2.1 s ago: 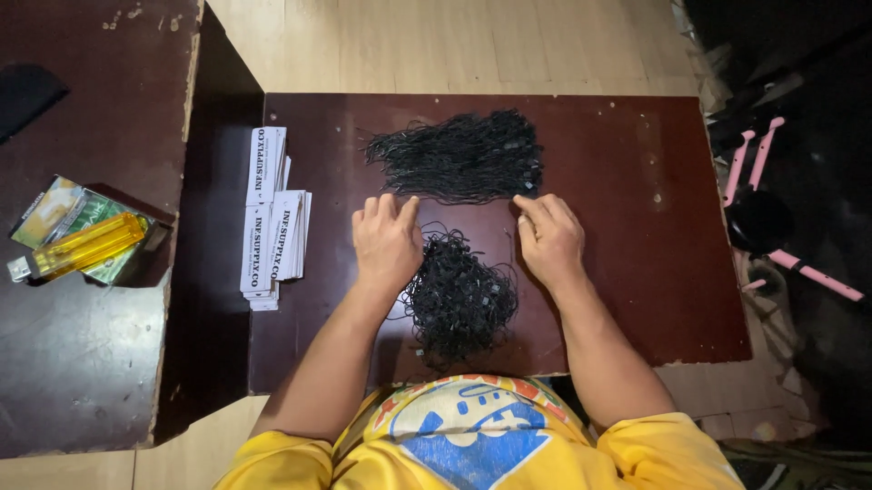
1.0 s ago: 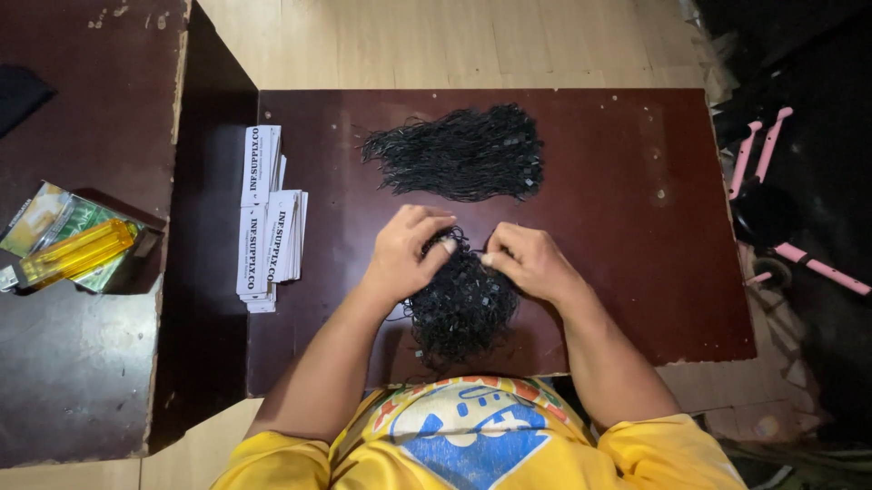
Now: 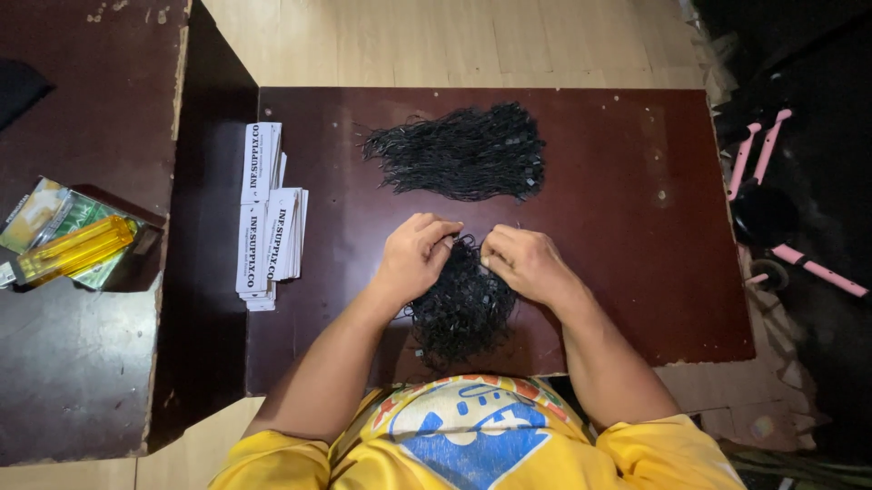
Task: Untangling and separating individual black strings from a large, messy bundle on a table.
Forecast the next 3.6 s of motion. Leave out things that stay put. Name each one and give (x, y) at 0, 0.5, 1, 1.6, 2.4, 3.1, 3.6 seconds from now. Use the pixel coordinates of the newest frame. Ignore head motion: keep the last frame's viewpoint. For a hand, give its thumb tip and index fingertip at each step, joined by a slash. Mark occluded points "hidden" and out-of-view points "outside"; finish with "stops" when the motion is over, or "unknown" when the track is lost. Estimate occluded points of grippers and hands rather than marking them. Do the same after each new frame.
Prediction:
left hand: (449, 239)/(460, 233) (449, 240)/(458, 234) (468, 252)/(469, 228) (457, 256)/(470, 236) (485, 268)/(475, 259) (473, 266)/(467, 261) (494, 295)/(496, 275)
right hand: (484, 259)/(489, 258) (493, 252)/(491, 253) (493, 265)/(500, 261) (486, 264)/(487, 265) (479, 254)/(483, 263) (474, 261)/(467, 258) (488, 249)/(485, 248)

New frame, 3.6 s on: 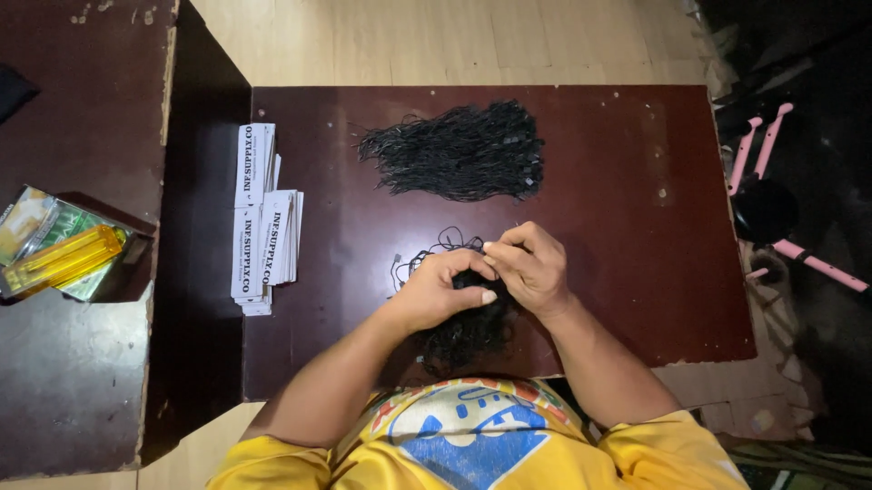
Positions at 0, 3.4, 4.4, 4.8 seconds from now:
left hand: (494, 297)/(496, 277) outside (410, 257)/(403, 260) (473, 266)/(471, 258)
right hand: (488, 251)/(484, 251) (526, 212)/(517, 206) (482, 250)/(472, 243) (477, 259)/(472, 255)

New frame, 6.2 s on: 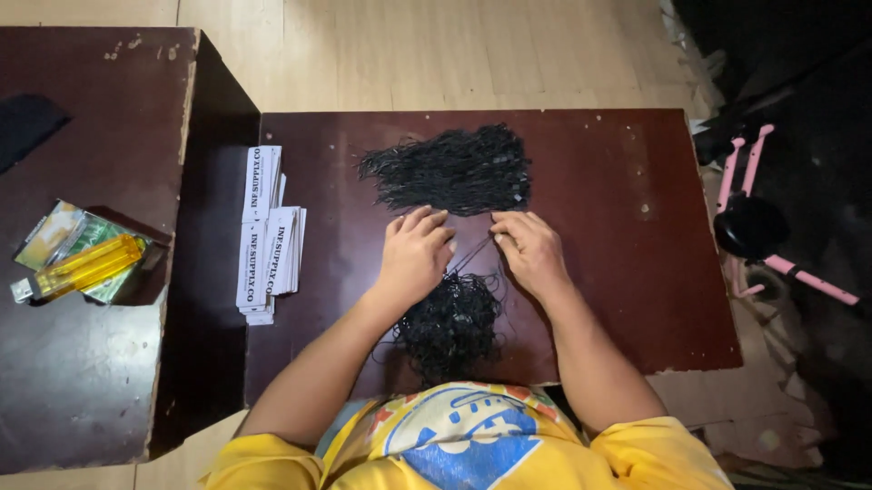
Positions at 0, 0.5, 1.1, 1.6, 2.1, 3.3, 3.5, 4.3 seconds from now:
single black string: (470, 255) (480, 237) (482, 252) (459, 270) (452, 225) (455, 227) (457, 216) hidden
left hand: (455, 243)/(453, 234) (466, 267)/(468, 266) (475, 292)/(460, 294) (444, 260)/(444, 267) (403, 226)/(396, 229) (417, 241)/(420, 239) (418, 240)/(420, 235) (450, 302)/(446, 270)
right hand: (496, 234)/(491, 230) (517, 230)/(515, 221) (502, 244)/(495, 240) (482, 279)/(476, 277) (509, 230)/(505, 222) (506, 242)/(495, 240) (509, 238)/(497, 232) (467, 295)/(464, 282)

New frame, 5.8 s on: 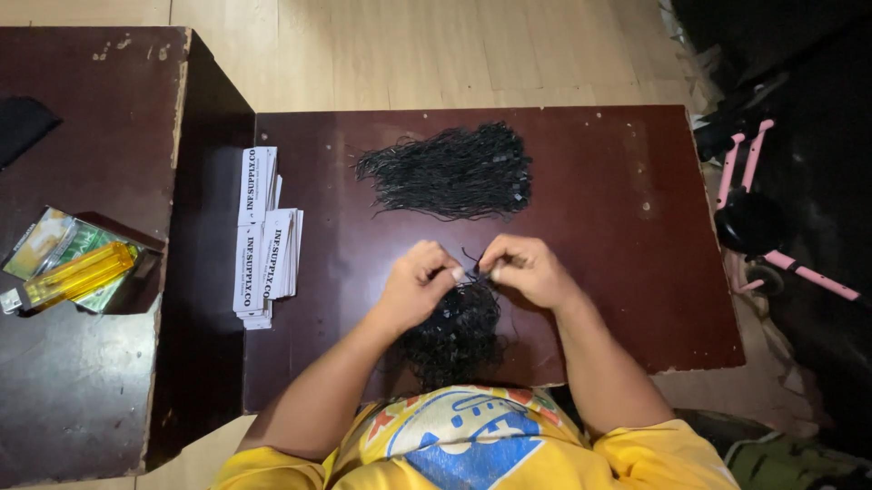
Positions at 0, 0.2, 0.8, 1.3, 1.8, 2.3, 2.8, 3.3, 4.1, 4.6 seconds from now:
single black string: hidden hidden (469, 257) (458, 267) (464, 263) (471, 261) (478, 258) (485, 256) (468, 223) hidden
left hand: (463, 271)/(460, 274) (461, 267)/(459, 272) (437, 251)/(437, 256) (438, 258)/(435, 265) (446, 263)/(442, 262) (472, 283)/(473, 261) (484, 285)/(479, 238) (472, 278)/(468, 283) (409, 233)/(408, 239) (461, 279)/(455, 282)
right hand: (490, 264)/(484, 260) (487, 265)/(482, 248) (500, 251)/(495, 248) (475, 265)/(472, 261) (481, 255)/(485, 258) (474, 266)/(472, 267) (479, 259)/(478, 259) (502, 236)/(500, 237) (534, 220)/(535, 210) (511, 250)/(496, 247)

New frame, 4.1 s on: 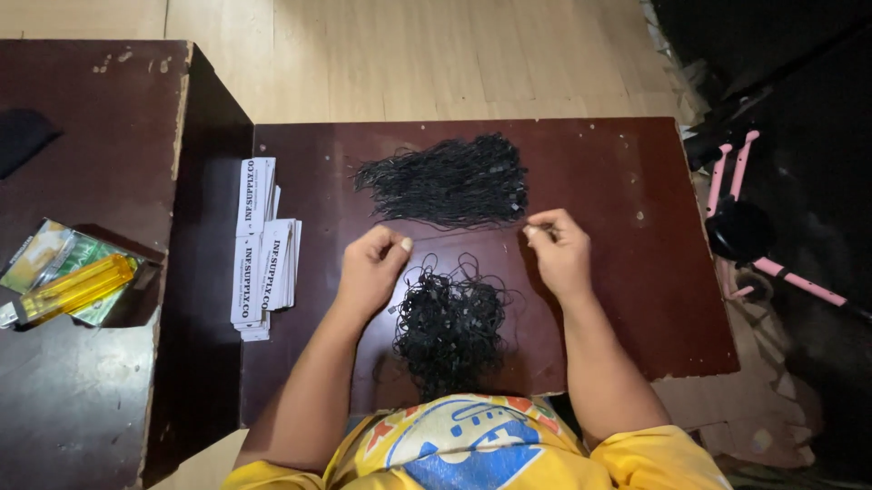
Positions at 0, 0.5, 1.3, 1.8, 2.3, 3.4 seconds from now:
single black string: hidden (475, 263) (453, 236) (464, 237) stops
left hand: (408, 242)/(407, 248) (460, 288)/(454, 292) (393, 241)/(390, 241) (430, 264)/(436, 253) (428, 262)/(430, 250) (425, 261)/(424, 248)
right hand: (531, 230)/(532, 220) (509, 259)/(494, 256) (516, 240)/(512, 235) (529, 243)/(516, 238) (493, 251)/(493, 234) (525, 248)/(511, 243)

